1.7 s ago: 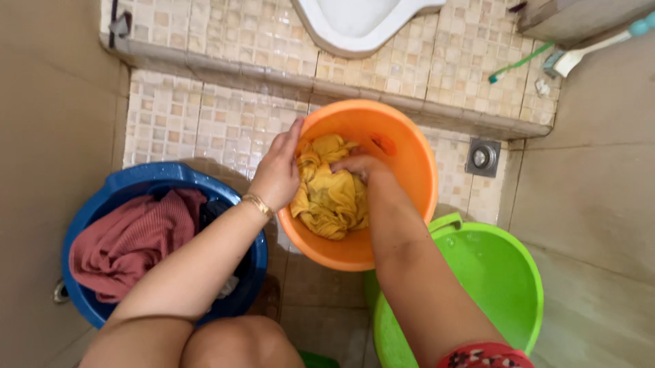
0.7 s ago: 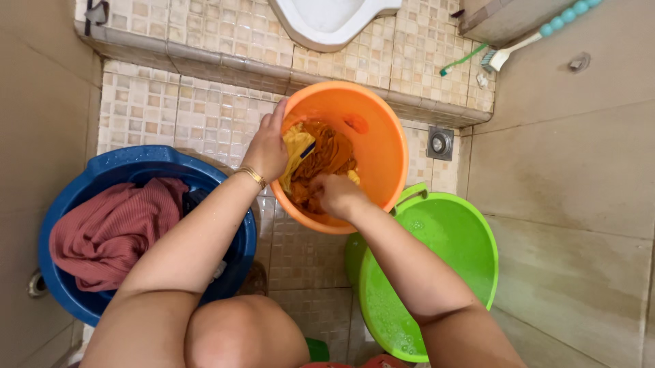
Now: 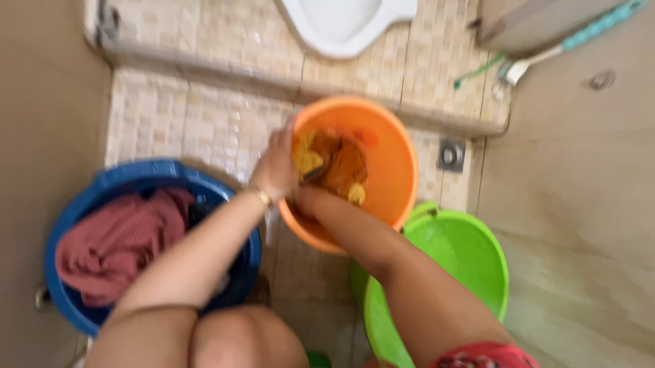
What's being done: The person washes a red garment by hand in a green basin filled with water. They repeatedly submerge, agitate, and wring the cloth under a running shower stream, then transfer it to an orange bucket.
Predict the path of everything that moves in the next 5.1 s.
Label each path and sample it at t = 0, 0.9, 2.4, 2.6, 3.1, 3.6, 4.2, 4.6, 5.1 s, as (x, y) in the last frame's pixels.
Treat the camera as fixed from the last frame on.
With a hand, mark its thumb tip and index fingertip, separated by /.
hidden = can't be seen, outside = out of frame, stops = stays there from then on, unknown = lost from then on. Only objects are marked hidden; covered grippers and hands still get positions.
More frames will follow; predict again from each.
red ribbed garment: (121, 243) (121, 243) (121, 243) (121, 243) (129, 237) (102, 261) (198, 290) (402, 366) outside
yellow garment: (306, 158) (297, 151) (382, 245) stops
rust-orange garment: (340, 166) (346, 136) (466, 309) stops
orange plastic bucket: (347, 174) (349, 151) (331, 161) (351, 176) (357, 213) (491, 334) stops
left hand: (289, 162)/(292, 113) (290, 154)/(291, 107) (201, 186)/(206, 169) (180, 190)/(187, 172) (171, 236)/(140, 185) (70, 235)/(48, 211) (124, 364)/(113, 313) (325, 364)/(342, 289) (509, 330)/(525, 294)
right hand: (282, 201)/(291, 205) (291, 163)/(293, 148) (322, 207)/(334, 209) (328, 210)/(341, 213) (309, 246)/(323, 212) (285, 268)/(284, 246) (208, 295)/(210, 247) (373, 328)/(360, 286) (539, 345)/(533, 320)

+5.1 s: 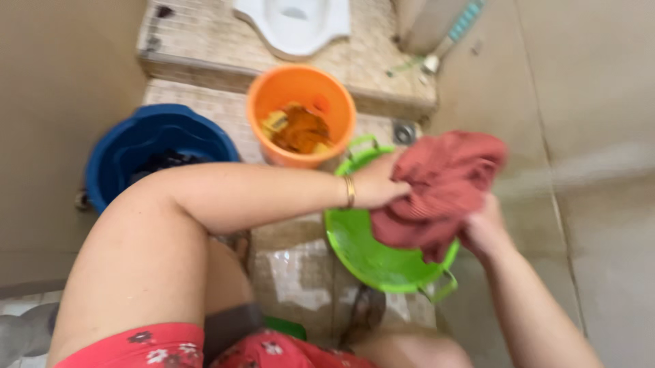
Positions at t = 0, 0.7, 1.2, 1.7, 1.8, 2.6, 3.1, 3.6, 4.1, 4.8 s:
red ribbed garment: (440, 192) (375, 238) (426, 240) (432, 247) (473, 270) (463, 271) (439, 254) (420, 255) (433, 260) (489, 291)
left hand: (409, 188)/(420, 156) (347, 244)/(348, 218) (361, 212)/(369, 187) (373, 226)/(387, 212) (395, 226)/(412, 208) (373, 210)/(385, 184) (384, 222)/(383, 217) (354, 211)/(355, 204) (374, 216)/(381, 197) (424, 258)/(429, 241)
right hand: (450, 202)/(442, 185) (358, 242)/(366, 232) (420, 234)/(422, 218) (420, 235)/(415, 225) (450, 234)/(445, 226) (424, 231)/(426, 221) (421, 239)/(424, 220) (397, 236)/(399, 230) (401, 241)/(405, 224) (419, 257)/(435, 226)

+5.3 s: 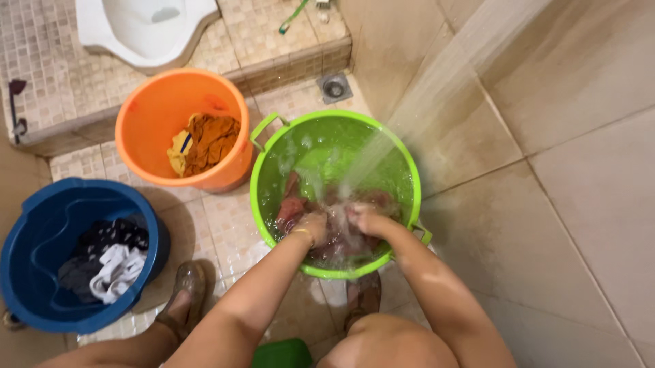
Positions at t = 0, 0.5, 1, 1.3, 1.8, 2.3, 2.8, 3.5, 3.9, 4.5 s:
red ribbed garment: (338, 220) (368, 207) (329, 224) (335, 221) (321, 208) (323, 208) (329, 221) (330, 212) (334, 215) (363, 189)
left hand: (327, 231)/(324, 221) (338, 210)/(332, 191) (302, 233)/(309, 229) (338, 200)/(346, 210) (306, 184)/(306, 165) (329, 214)/(333, 184) (310, 212)/(310, 203) (312, 214)/(314, 206) (313, 210)/(314, 207) (326, 129)/(333, 116)
right hand: (347, 222)/(345, 219) (420, 182)/(421, 172) (355, 234)/(353, 226) (334, 229)/(327, 207) (334, 246)/(327, 226) (316, 240)/(313, 215) (345, 234)/(348, 227) (346, 231)/(348, 211) (370, 212)/(364, 201) (407, 182)/(415, 134)

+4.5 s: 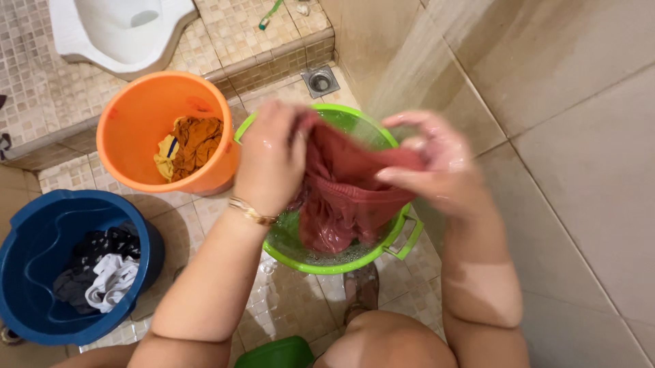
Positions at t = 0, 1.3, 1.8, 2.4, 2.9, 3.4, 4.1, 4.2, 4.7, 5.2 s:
red ribbed garment: (343, 184) (334, 214) (324, 216) (323, 200) (344, 206) (333, 221) (334, 205) (333, 208) (347, 209) (329, 212)
left hand: (302, 125)/(308, 111) (328, 175)/(340, 168) (322, 190)/(337, 193) (322, 213)/(314, 198) (310, 234)/(308, 229) (310, 223)/(307, 223) (328, 198)/(327, 193) (330, 210)/(326, 202) (306, 235)/(302, 235) (304, 235)/(301, 230)
right hand: (387, 175)/(393, 125) (347, 210)/(344, 184) (336, 206)/(329, 202) (326, 213)/(331, 197) (403, 177)/(395, 162) (356, 215)/(353, 203) (338, 195)/(347, 199) (341, 206)/(345, 205) (395, 180)/(386, 162) (349, 213)/(351, 192)

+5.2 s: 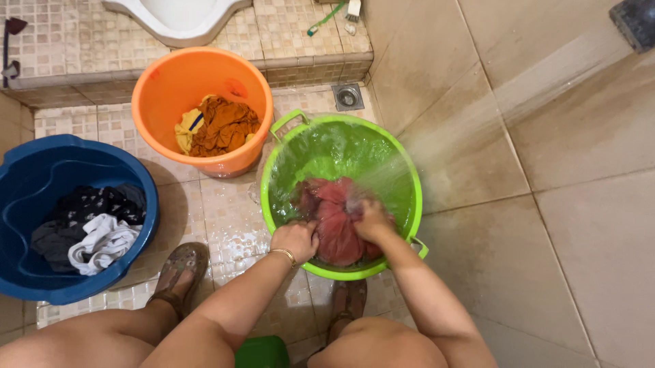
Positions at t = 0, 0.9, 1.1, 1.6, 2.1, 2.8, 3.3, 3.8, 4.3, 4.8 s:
red ribbed garment: (338, 220) (339, 213) (337, 218) (367, 224) (372, 205) (346, 198) (352, 214) (356, 222) (359, 209) (345, 209)
left hand: (316, 237)/(312, 231) (343, 205)/(345, 195) (334, 215)/(332, 202) (365, 214)/(401, 182) (339, 189)/(369, 166) (357, 151)/(363, 141) (334, 167)/(327, 153) (317, 200)/(327, 185) (322, 184)/(337, 151) (307, 199)/(312, 191)
right hand: (358, 225)/(362, 205) (360, 194)/(361, 203) (347, 223)/(352, 209) (359, 234)/(363, 197) (392, 222)/(400, 184) (363, 225)/(362, 201) (387, 224)/(384, 197) (388, 219)/(384, 209) (388, 200)/(400, 174) (352, 229)/(364, 210)

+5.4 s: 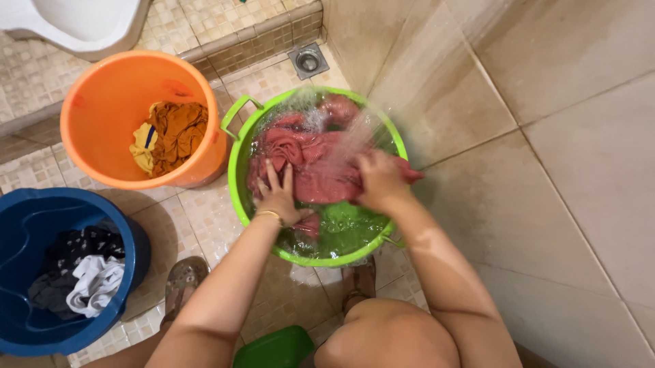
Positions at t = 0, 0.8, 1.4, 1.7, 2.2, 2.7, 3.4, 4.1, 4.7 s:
red ribbed garment: (315, 164) (334, 177) (327, 191) (319, 202) (345, 178) (318, 191) (317, 160) (317, 195) (327, 179)
left hand: (305, 214)/(287, 166) (325, 197)/(338, 163) (316, 204)/(322, 182) (313, 207)/(310, 189) (313, 183)/(319, 134) (295, 208)/(299, 186) (241, 133)/(238, 109) (284, 181)/(284, 173) (262, 147)/(265, 144)
right hand: (358, 198)/(356, 153) (371, 208)/(368, 197) (331, 212)/(332, 180) (321, 221)/(319, 182) (357, 175)/(373, 153) (341, 199)/(330, 182) (375, 177)/(377, 149) (346, 188)/(347, 185) (388, 186)/(382, 173)

